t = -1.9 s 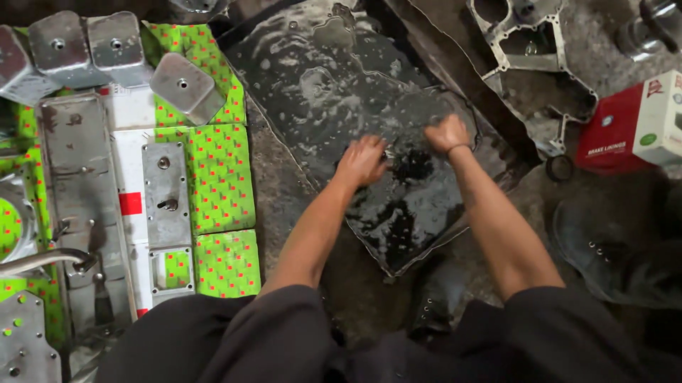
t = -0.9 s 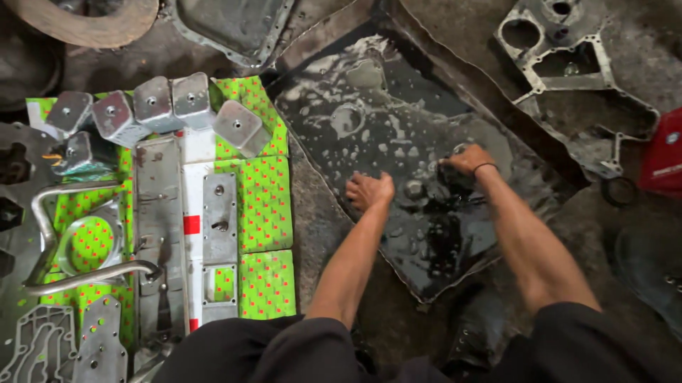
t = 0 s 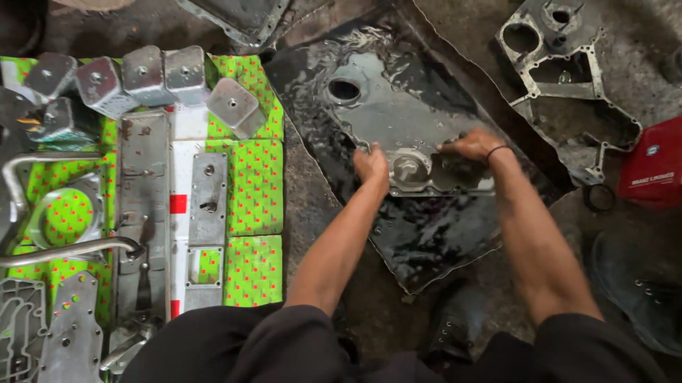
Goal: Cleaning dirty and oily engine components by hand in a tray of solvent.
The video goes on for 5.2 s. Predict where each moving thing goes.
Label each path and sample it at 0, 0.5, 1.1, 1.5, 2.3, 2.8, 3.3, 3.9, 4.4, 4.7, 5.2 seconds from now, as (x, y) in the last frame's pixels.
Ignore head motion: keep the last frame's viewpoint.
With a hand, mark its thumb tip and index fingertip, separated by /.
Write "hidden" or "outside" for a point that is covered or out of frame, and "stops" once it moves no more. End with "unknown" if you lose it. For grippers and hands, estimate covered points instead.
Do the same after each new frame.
flat grey metal engine timing cover: (412, 130) (392, 120) (403, 116) (415, 95) (402, 102) (408, 105) (402, 93) (401, 101) (400, 105) stops
dark wet scrubbing rag: (456, 168) (432, 182) (432, 179) (409, 177) (430, 71) (406, 85) (438, 61) (403, 84) (404, 87) (397, 74) (397, 96)
left hand: (375, 141)/(366, 147) (373, 96)/(356, 99) (398, 63)/(385, 82) (427, 96)/(426, 76) (388, 102)/(381, 92) (398, 107)/(386, 104) (390, 96)/(378, 94) (394, 108)/(386, 96) (398, 111)/(389, 96) stops
right hand: (440, 150)/(461, 153) (415, 151)/(412, 167) (416, 149)/(410, 165) (405, 142)/(392, 160) (425, 70)/(422, 52) (406, 81)/(410, 66) (434, 55)/(444, 48) (402, 95)/(396, 74) (399, 86)/(396, 65) (402, 86)/(399, 64) (403, 101)/(397, 79)

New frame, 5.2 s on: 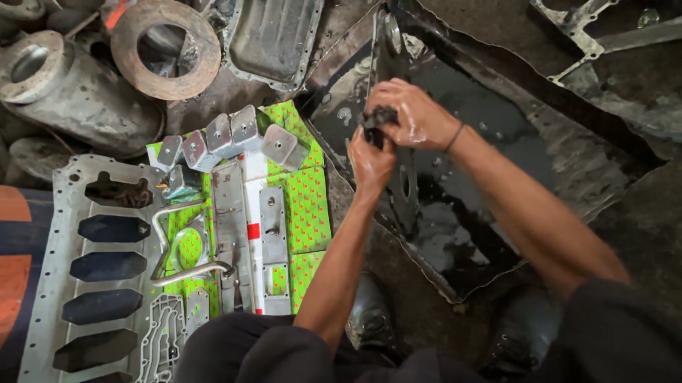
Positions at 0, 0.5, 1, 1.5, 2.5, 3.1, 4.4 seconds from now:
dark wet scrubbing rag: (380, 118) (383, 90) (381, 97) (395, 112) (379, 125) (379, 128) (387, 120)
left hand: (389, 131)/(381, 123) (389, 129)/(379, 120) (370, 121)/(377, 122) (367, 125)/(377, 128) (349, 126)/(380, 121) stops
right hand: (388, 121)/(376, 104) (385, 91)/(381, 76) (384, 106)/(375, 90) (387, 108)/(382, 98) (377, 132)/(375, 118) (374, 125)/(381, 116) (378, 126)/(381, 122)

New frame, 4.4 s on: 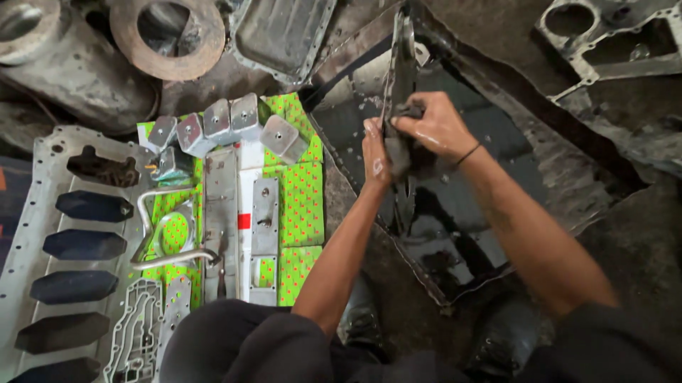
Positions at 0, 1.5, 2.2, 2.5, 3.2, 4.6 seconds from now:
flat grey metal engine timing cover: (401, 122) (392, 127) (405, 126) (406, 133) (398, 130) (399, 138)
dark wet scrubbing rag: (404, 122) (422, 148) (456, 163) (432, 122) (408, 169) (400, 179)
left hand: (366, 122)/(393, 124) (366, 134)/(371, 119) (361, 126)/(393, 126) (365, 128)/(393, 124) (366, 140)/(369, 125) (376, 125)/(394, 113)
right hand: (395, 127)/(397, 123) (413, 151)/(414, 149) (465, 165)/(464, 151) (437, 124)/(433, 109) (408, 183)/(410, 156) (399, 186)/(399, 166)

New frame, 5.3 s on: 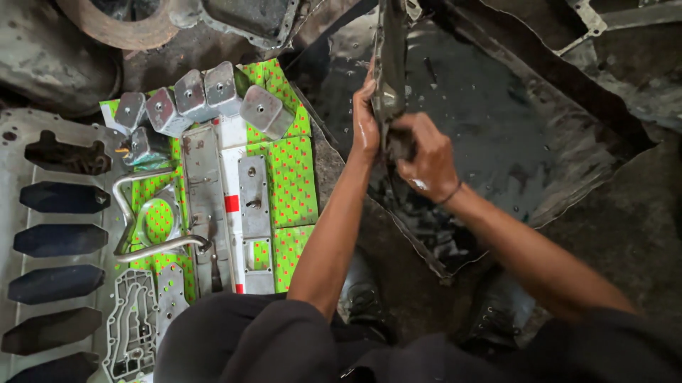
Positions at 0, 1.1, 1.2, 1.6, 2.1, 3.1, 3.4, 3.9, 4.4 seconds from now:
dark wet scrubbing rag: (401, 145) (394, 149) (393, 153) (387, 150) (386, 146) (391, 148) (395, 139) (397, 146) (394, 152)
left hand: (371, 84)/(382, 51) (373, 84)/(380, 61) (370, 85)/(378, 62) (360, 85)/(372, 66) (363, 85)/(374, 59) stops
right hand: (399, 153)/(396, 129) (383, 144)/(383, 137) (380, 151)/(376, 139) (383, 152)/(379, 137) (385, 153)/(385, 141) (385, 151)/(382, 135) (392, 150)/(391, 138) (390, 148)/(388, 136) (387, 156)/(388, 147)

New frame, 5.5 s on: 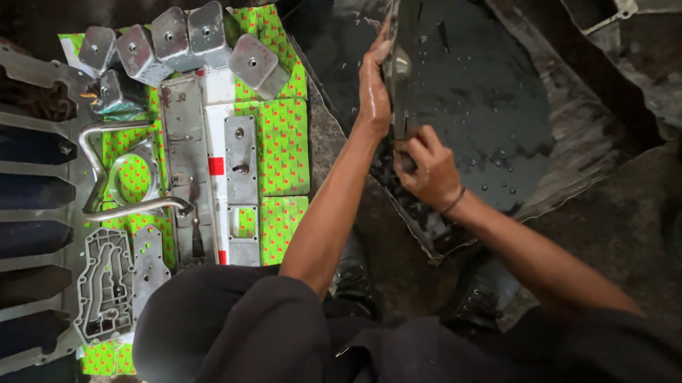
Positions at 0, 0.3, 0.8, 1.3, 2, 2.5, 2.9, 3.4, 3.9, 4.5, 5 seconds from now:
flat grey metal engine timing cover: (402, 66) (405, 69) (405, 73) (403, 73) (405, 75) (403, 77) (401, 77) (404, 76) (400, 79) (401, 77) (412, 76)
dark wet scrubbing rag: (407, 160) (414, 137) (409, 142) (408, 163) (415, 156) (409, 164) (412, 159) (409, 159) (408, 157) (407, 164) (428, 154)
left hand: (385, 50)/(397, 16) (386, 50)/(396, 19) (388, 53)/(395, 26) (383, 54)/(394, 31) (385, 56)/(399, 41) (384, 56)/(397, 39) (382, 57)/(395, 39) (387, 55)/(402, 41) (383, 60)/(395, 45) (383, 59)/(394, 40) (401, 58)/(403, 36)
right hand: (399, 155)/(403, 146) (403, 130)/(407, 123) (398, 132)/(403, 124) (401, 152)/(403, 145) (403, 149)/(406, 140) (402, 157)/(404, 146) (403, 158)/(404, 147) (405, 160)/(406, 148) (399, 153)/(407, 141) (400, 160)/(403, 150) (416, 156)/(422, 151)

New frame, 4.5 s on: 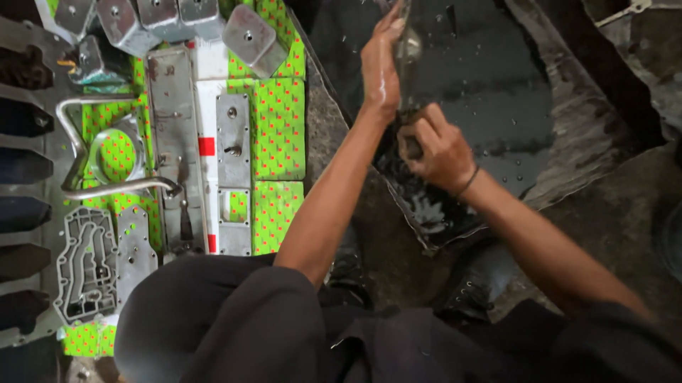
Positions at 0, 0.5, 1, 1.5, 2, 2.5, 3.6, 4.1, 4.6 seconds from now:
dark wet scrubbing rag: (411, 145) (431, 135) (426, 118) (415, 139) (416, 160) (413, 156) (415, 148) (415, 142) (416, 164)
left hand: (392, 28)/(404, 7) (413, 27)/(415, 3) (401, 25)/(413, 13) (390, 23)/(404, 0) (394, 28)/(406, 22) (389, 29)/(402, 21) (387, 33)/(402, 27) (386, 25)/(391, 40) (386, 25)/(391, 35)
right hand: (404, 141)/(409, 129) (418, 137)/(425, 132) (413, 128)/(418, 123) (405, 152)/(409, 148) (405, 157)/(418, 150) (406, 150)/(413, 144) (406, 143)/(409, 137) (406, 136)/(411, 124) (404, 156)/(410, 148)

